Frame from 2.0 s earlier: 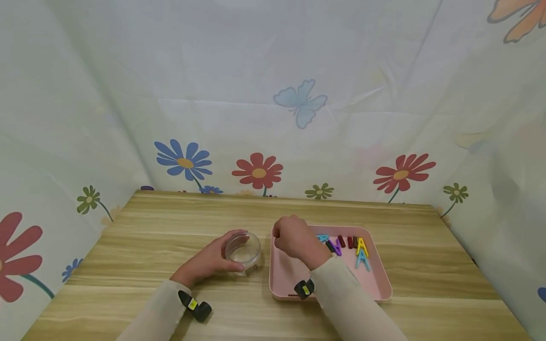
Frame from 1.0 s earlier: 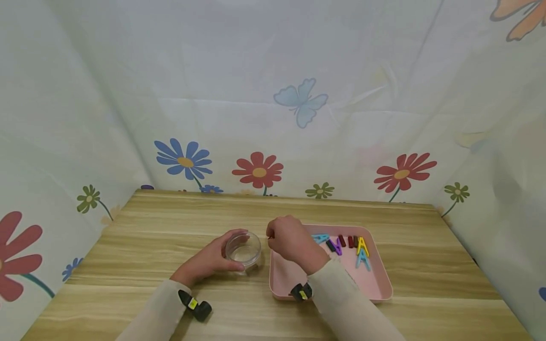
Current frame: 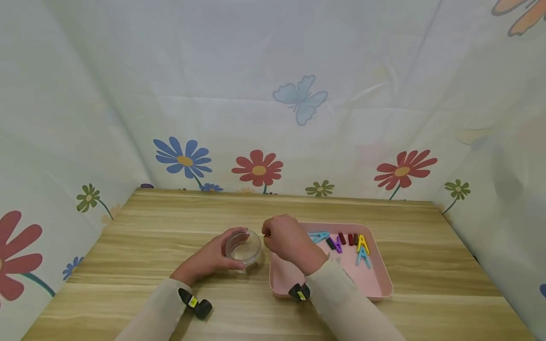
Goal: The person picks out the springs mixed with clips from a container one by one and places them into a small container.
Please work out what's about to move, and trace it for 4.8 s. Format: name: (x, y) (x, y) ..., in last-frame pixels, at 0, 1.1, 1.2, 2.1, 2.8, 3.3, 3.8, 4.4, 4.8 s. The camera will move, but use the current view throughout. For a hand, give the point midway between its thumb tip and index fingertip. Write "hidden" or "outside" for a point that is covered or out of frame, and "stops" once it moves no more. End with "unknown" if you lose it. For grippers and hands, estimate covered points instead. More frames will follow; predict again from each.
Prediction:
red coil spring: (266, 236) (260, 237) (260, 237) (256, 237) (252, 239) (248, 242) (247, 246) stops
right hand: (259, 234) (250, 236) (250, 235) (245, 236) (241, 239) (237, 242) (235, 247) stops

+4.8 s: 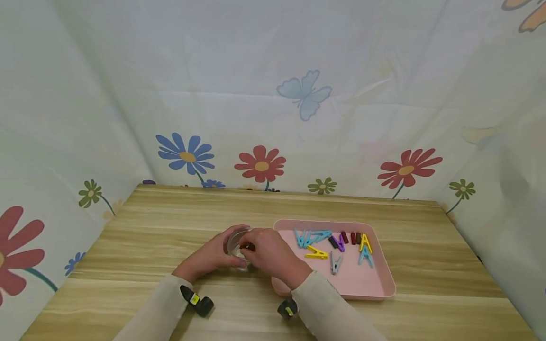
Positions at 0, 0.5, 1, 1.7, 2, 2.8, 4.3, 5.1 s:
right hand: (236, 248) (237, 247) (238, 245) (248, 236) (252, 234) (267, 222) (293, 211) (303, 209)

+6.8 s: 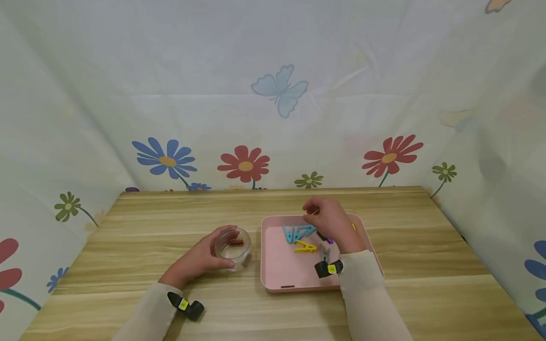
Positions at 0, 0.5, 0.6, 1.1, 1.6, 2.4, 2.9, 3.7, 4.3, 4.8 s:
right hand: (297, 212) (299, 214) (299, 214) (301, 217) (303, 219) (307, 223) (308, 226) (309, 230) stops

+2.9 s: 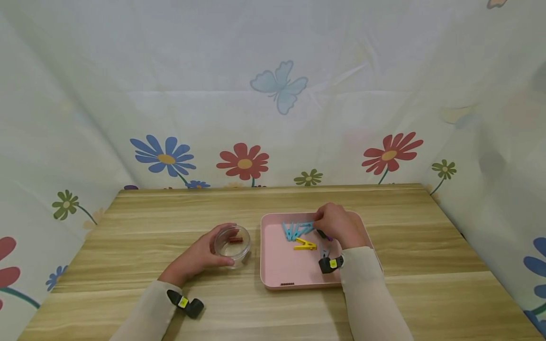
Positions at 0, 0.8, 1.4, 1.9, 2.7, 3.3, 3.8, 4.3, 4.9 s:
right hand: (307, 224) (308, 228) (309, 232) (310, 231) (308, 229) (308, 227) (304, 225) (299, 224) (294, 225)

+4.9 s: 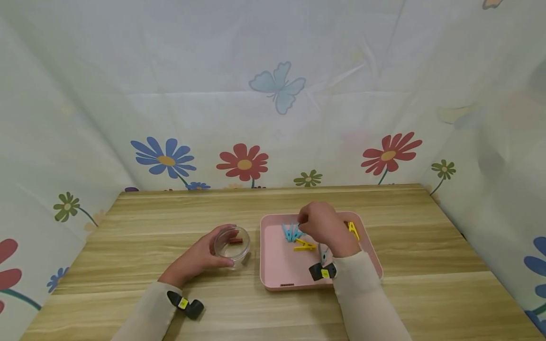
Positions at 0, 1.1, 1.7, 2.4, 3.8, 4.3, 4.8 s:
dark green coil spring: hidden hidden (285, 226) (280, 226) (268, 231) (263, 233) (257, 236)
right hand: (293, 225) (283, 229) (276, 228) (269, 228) (257, 232) (252, 234) (246, 237)

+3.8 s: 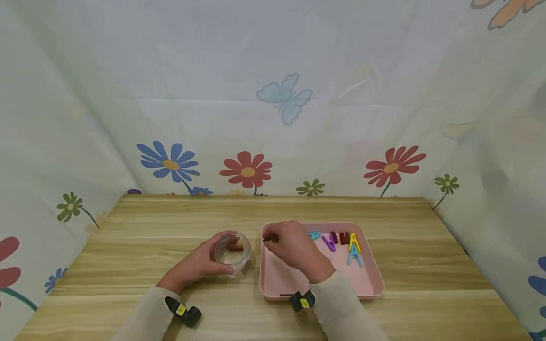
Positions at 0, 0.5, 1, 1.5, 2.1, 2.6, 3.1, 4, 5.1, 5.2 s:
dark green coil spring: (270, 239) (265, 240) (258, 243) (252, 246) (245, 250) (242, 252) (240, 252) (237, 256) (222, 259) (222, 259)
right hand: (259, 240) (253, 241) (247, 244) (241, 245) (235, 247) (232, 250) (230, 251) (227, 257) stops

